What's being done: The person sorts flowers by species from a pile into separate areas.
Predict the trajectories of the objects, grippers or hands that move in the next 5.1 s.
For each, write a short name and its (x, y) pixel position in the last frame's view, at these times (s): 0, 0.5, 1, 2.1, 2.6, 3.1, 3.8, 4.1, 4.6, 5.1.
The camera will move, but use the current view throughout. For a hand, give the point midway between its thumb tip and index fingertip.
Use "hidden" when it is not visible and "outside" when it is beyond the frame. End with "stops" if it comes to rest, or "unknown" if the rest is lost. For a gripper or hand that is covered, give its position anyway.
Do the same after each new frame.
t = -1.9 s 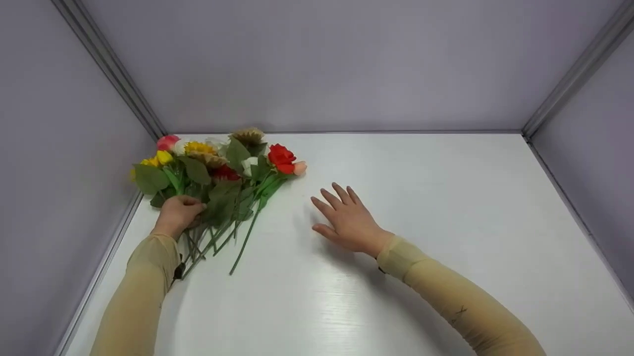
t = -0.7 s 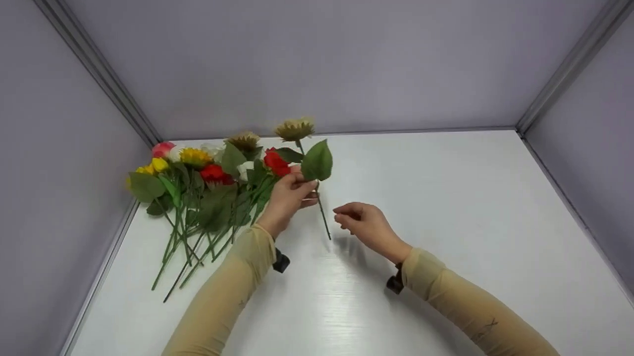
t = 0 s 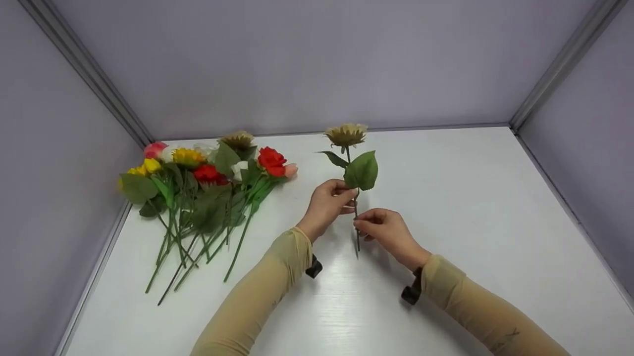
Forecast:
beige sunflower: (353, 178) (394, 165) (497, 159) (491, 168) stops
left hand: (356, 188) (375, 206) (421, 251) (413, 254) (392, 240) (293, 202) (179, 210) (182, 211) (184, 207) (186, 195)
right hand: (356, 221) (401, 200) (500, 190) (500, 195) (490, 179) (403, 189) (280, 245) (266, 250) (271, 250) (274, 248)

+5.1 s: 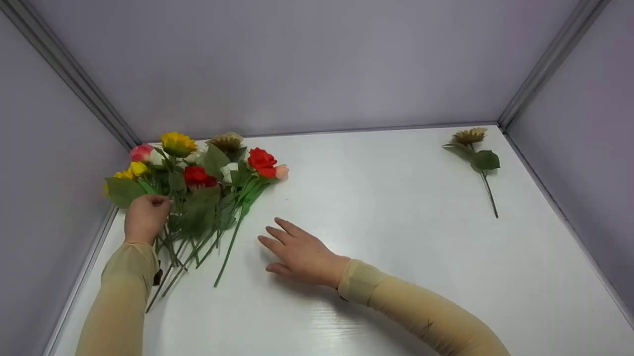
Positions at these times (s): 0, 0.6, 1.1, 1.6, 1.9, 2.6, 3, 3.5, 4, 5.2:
golden yellow sunflower: (173, 187) (215, 172) (262, 181) (318, 180) (317, 182) (411, 172) (455, 168) stops
left hand: (174, 199) (213, 183) (265, 193) (321, 192) (323, 186) (369, 230) (395, 257) unknown
right hand: (265, 251) (274, 244) (292, 229) (319, 226) (326, 228) unknown

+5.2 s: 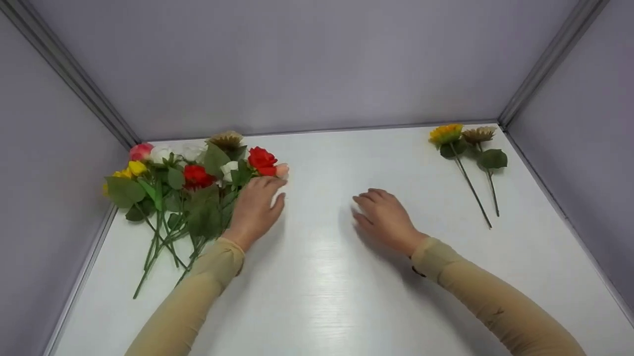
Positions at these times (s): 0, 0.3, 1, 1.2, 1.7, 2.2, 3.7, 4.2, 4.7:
bright yellow sunflower with large leaves: (136, 203) (136, 203) (138, 204) (135, 201) (135, 171) (258, 172) (354, 176) (443, 160) (447, 170)
left hand: (286, 187) (201, 188) (152, 222) (150, 219) (154, 186) (264, 183) (356, 194) (397, 244) (401, 251)
right hand: (356, 204) (319, 225) (283, 251) (286, 249) (297, 239) (319, 225) (364, 210) (455, 180) (461, 191)

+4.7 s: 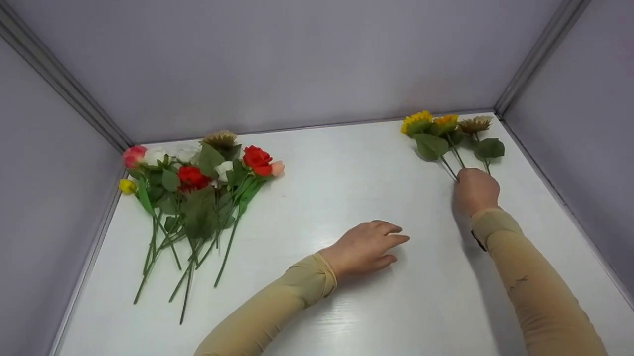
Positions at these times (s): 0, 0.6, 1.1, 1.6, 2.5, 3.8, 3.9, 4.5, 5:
yellow tulip: (153, 213) (153, 213) (153, 213) (153, 213) (153, 213) (151, 213) (149, 210) (205, 174) (301, 177)
left hand: (400, 245) (397, 246) (396, 247) (387, 239) (224, 184) (156, 219) (155, 214) (208, 177) (305, 184)
right hand: (459, 182) (462, 184) (469, 184) (462, 179) (347, 203) unknown

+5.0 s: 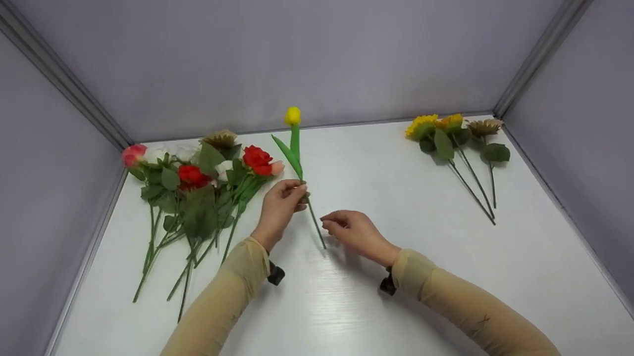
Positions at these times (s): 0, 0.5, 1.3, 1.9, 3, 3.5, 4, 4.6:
yellow tulip: (300, 175) (331, 179) (338, 182) (377, 170) (372, 173) stops
left hand: (305, 184) (334, 187) (339, 189) (381, 244) unknown
right hand: (324, 221) (334, 225) (346, 212) (385, 191) (379, 192) (379, 187) (340, 192) (262, 255)

